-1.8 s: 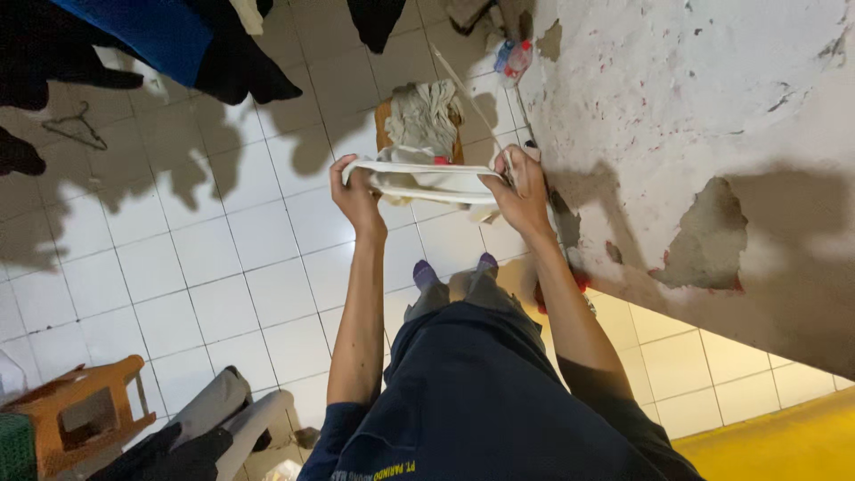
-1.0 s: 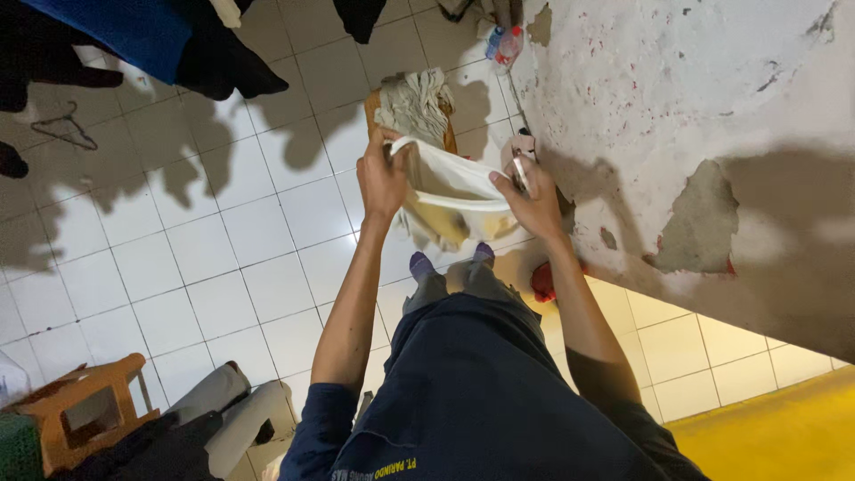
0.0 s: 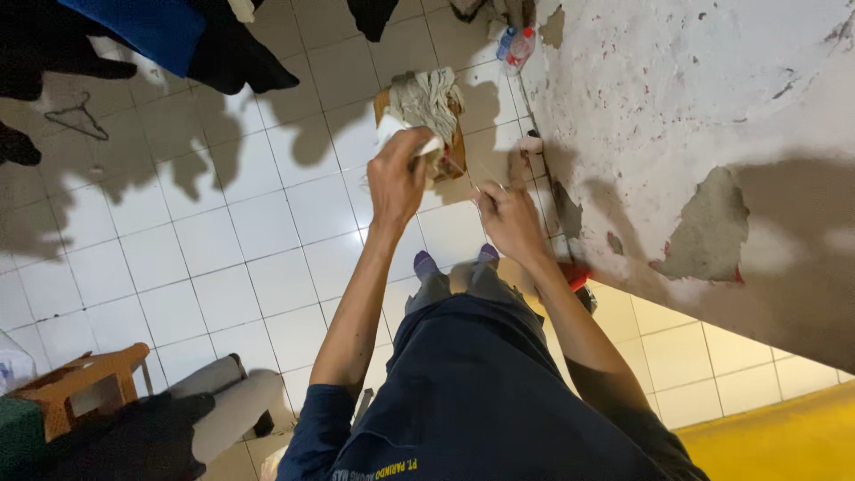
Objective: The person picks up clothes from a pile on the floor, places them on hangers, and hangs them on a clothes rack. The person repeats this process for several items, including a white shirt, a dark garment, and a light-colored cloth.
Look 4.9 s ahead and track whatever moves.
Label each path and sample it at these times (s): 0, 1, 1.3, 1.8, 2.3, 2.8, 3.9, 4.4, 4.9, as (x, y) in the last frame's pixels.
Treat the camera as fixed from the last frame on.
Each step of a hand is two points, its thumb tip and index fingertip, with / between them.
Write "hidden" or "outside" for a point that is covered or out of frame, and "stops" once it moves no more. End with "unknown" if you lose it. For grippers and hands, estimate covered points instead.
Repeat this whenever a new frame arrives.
white shirt with red tag: (412, 144) (448, 130) (448, 160) (436, 181) (446, 185) (434, 169) (439, 189) (424, 164) (444, 172)
thin white wire hanger: (468, 182) (504, 176) (510, 183) (500, 193) (483, 163) (473, 153) (448, 170) (446, 164) (448, 161)
left hand: (423, 153)/(427, 137) (367, 131)/(354, 112) (394, 113)/(401, 119) (325, 89)/(309, 66) (446, 166)/(439, 170) (427, 145)/(424, 143) (374, 168)/(376, 168) (386, 153)/(387, 151) (417, 159)/(417, 157)
right hand: (480, 195)/(469, 194) (510, 184)/(497, 178) (505, 198)/(493, 201) (495, 205)/(484, 197) (485, 194)/(477, 180) (488, 198)/(486, 191) (508, 173)/(510, 161) (487, 155)/(495, 161) (461, 174)/(461, 159)

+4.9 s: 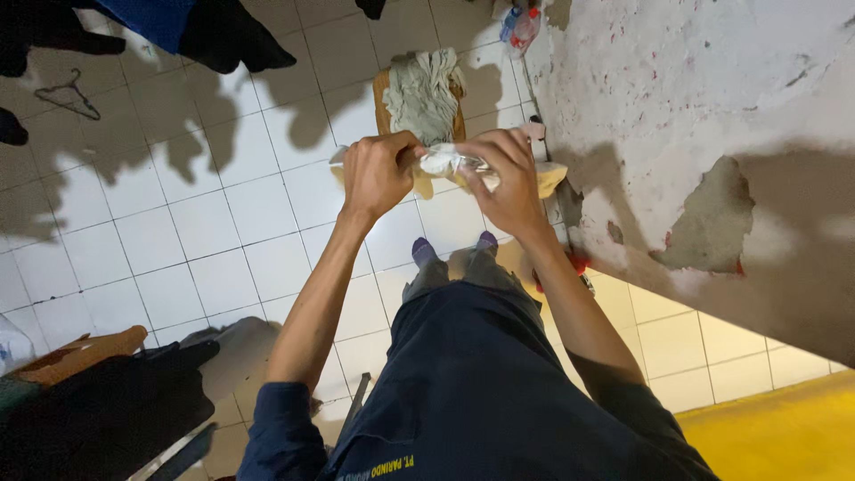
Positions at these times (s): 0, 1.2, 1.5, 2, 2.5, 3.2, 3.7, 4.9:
white shirt with red tag: (444, 166) (458, 184) (465, 186) (463, 196) (460, 198) (447, 208) (459, 217) (507, 192)
thin white wire hanger: (448, 155) (457, 166) (465, 174) (466, 184) (458, 187) (448, 191) (458, 199) (535, 127)
left hand: (416, 152)/(416, 150) (434, 180)/(441, 165) (436, 180)/(439, 176) (447, 188)/(447, 184) (441, 186)/(439, 178) (427, 183)/(428, 174) (457, 207)/(454, 195) (482, 155)/(495, 123)
right hand: (461, 168)/(461, 153) (480, 167)/(483, 183) (490, 177)/(488, 188) (485, 191)/(486, 199) (477, 199)/(479, 205) (473, 197)/(474, 207) (474, 197)/(475, 213) (542, 192)/(534, 179)

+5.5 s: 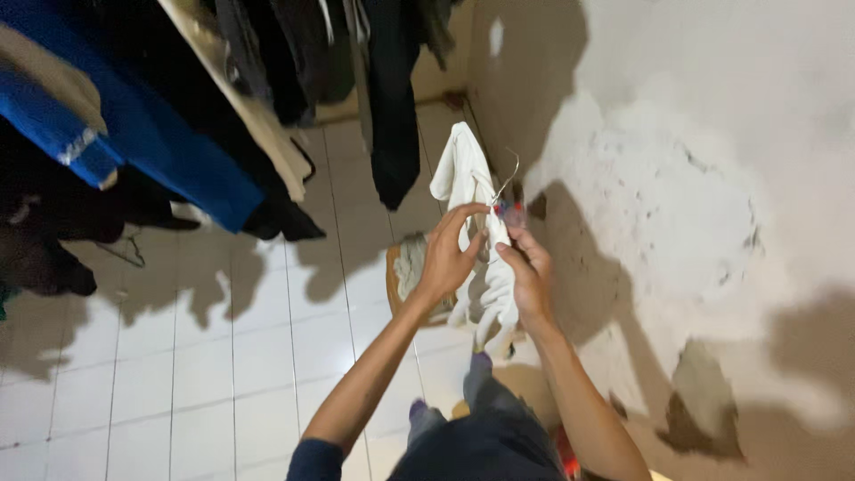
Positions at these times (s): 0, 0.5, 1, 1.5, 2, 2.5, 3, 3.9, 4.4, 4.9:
white shirt with red tag: (484, 240) (491, 182) (496, 152) (481, 78) (452, 37) outside outside outside outside outside
thin white wire hanger: (498, 195) (514, 116) (522, 25) outside outside outside outside outside outside outside
left hand: (483, 236)/(485, 209) (498, 166)/(498, 146) (504, 83)/(505, 59) outside outside outside outside outside outside outside
right hand: (502, 247)/(497, 231) (507, 178)/(502, 157) (514, 88)/(506, 72) outside outside outside outside outside outside outside

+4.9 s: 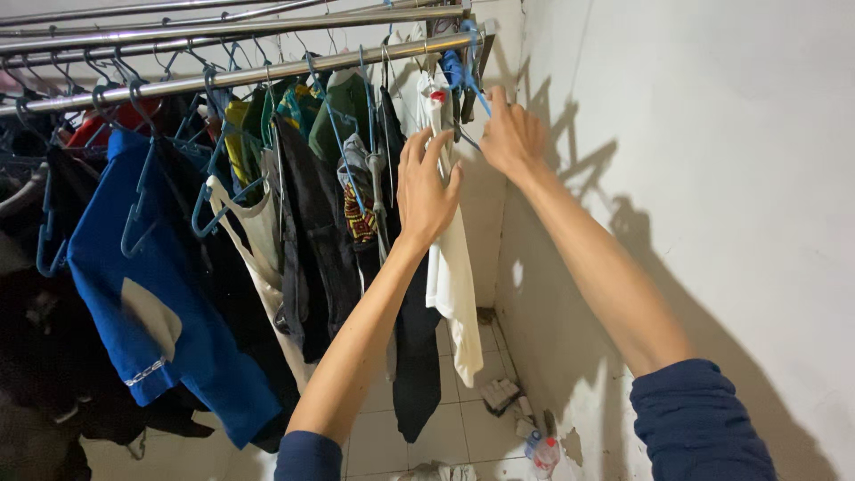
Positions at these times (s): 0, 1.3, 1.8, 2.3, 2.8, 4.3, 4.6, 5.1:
blue plastic hanger: (480, 94) (493, 215) (515, 261) (514, 303) (505, 366) outside outside outside
left hand: (457, 168)/(448, 132) (487, 232)/(476, 181) (530, 291)/(525, 245) (536, 345)/(528, 308) (510, 391)/(499, 361) outside outside outside
right hand: (492, 125)/(493, 98) (500, 275)/(507, 259) (533, 319)/(537, 301) (540, 371)/(539, 356) (519, 420)/(520, 400) outside outside outside

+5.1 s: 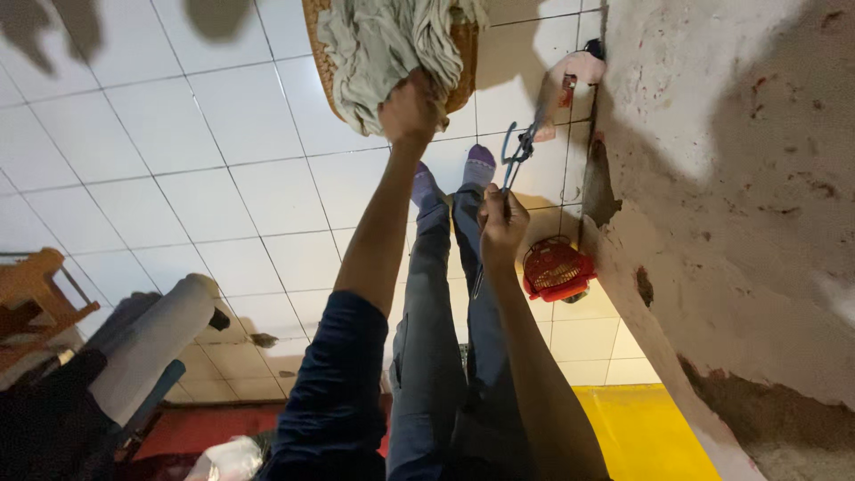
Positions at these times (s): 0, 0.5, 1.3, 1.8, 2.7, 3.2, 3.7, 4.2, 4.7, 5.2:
blue plastic hanger: (510, 180) (476, 157) (464, 228) (486, 344) outside (502, 406) (462, 289) outside outside outside
olive-gray garment: (385, 60) (382, 74) (394, 203) (384, 251) (409, 383) outside (381, 293) (338, 366) (281, 461) (292, 441)
left hand: (428, 99)/(420, 81) (393, 161)/(381, 162) (336, 310)/(320, 312) (235, 367)/(215, 381) unknown
right hand: (492, 188)/(487, 213) (441, 180)/(451, 153) (421, 271)/(427, 255) (418, 384)/(422, 378) outside (471, 375)/(461, 330) (436, 254)/(427, 247) outside/(568, 473) outside outside

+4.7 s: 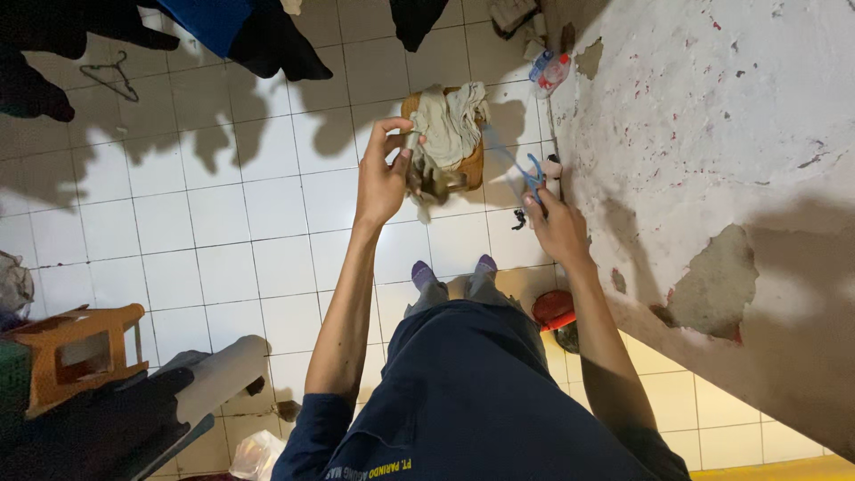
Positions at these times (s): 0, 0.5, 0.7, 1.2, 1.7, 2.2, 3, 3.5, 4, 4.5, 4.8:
blue plastic hanger: (518, 171) (484, 190) (486, 193) (476, 185) (466, 176) (490, 144) (508, 140) (439, 167) (438, 172) (437, 164) (432, 165)
olive-gray garment: (427, 174) (428, 179) (424, 182) (428, 194) (424, 179) (431, 187) (443, 203) (445, 198) (441, 190) (433, 189) (431, 188)
left hand: (406, 148)/(406, 122) (407, 144)/(410, 127) (391, 141)/(393, 124) (407, 155)/(409, 145) (408, 151)/(408, 136) (428, 150)/(424, 147) (429, 148)/(426, 151) (367, 169)/(368, 178) (377, 177)/(376, 178) (377, 172)/(375, 176) (376, 168)/(372, 173)
right hand: (530, 200)/(530, 195) (511, 209)/(509, 207) (525, 207)/(520, 206) (508, 196)/(507, 198) (502, 195)/(505, 198) (524, 181)/(546, 162) (458, 211)/(454, 209) (544, 178)/(543, 179) (511, 169)/(507, 160) (519, 162)/(517, 145) (524, 172)/(519, 145)

